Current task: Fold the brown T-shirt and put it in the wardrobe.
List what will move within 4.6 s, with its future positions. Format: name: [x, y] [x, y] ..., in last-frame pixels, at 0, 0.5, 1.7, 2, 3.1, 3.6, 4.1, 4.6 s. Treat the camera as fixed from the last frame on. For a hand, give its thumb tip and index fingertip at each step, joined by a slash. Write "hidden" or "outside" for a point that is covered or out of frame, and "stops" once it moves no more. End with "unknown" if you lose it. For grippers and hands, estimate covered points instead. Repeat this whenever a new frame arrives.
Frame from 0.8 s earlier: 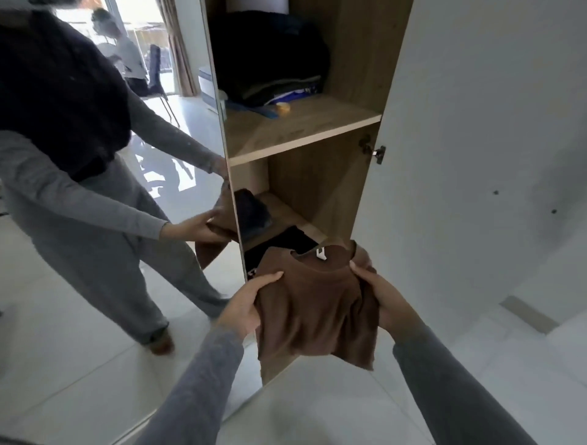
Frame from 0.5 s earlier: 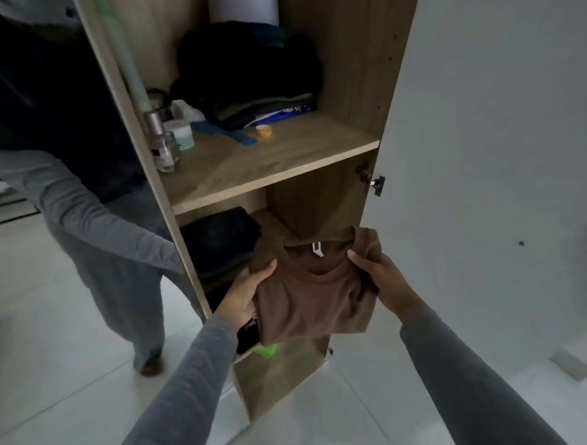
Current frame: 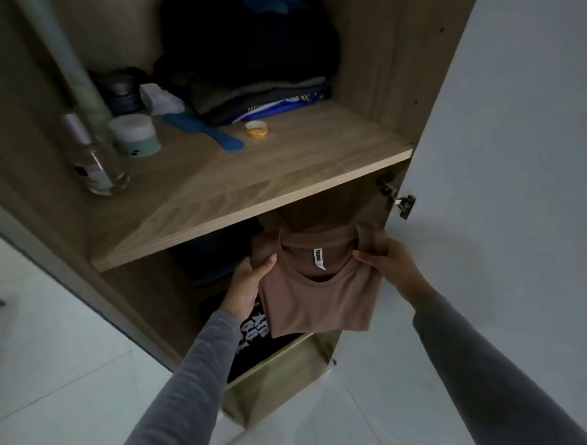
brown T-shirt: [319, 284] [288, 278] [261, 304] [262, 296] [266, 315] [265, 311] [264, 309] [257, 309]
left hand: [276, 258]/[278, 251] [248, 240]/[246, 240] [220, 335]/[203, 341] [218, 308]/[222, 310] [231, 367]/[217, 370] [249, 323]/[224, 313] [249, 337]/[231, 327] [241, 341]/[221, 334]
right hand: [352, 252]/[357, 242] [319, 251]/[322, 245] [296, 302]/[295, 297] [295, 280]/[291, 276] [317, 310]/[322, 298] [274, 306]/[273, 288] [283, 316]/[281, 298] [281, 319]/[277, 304]

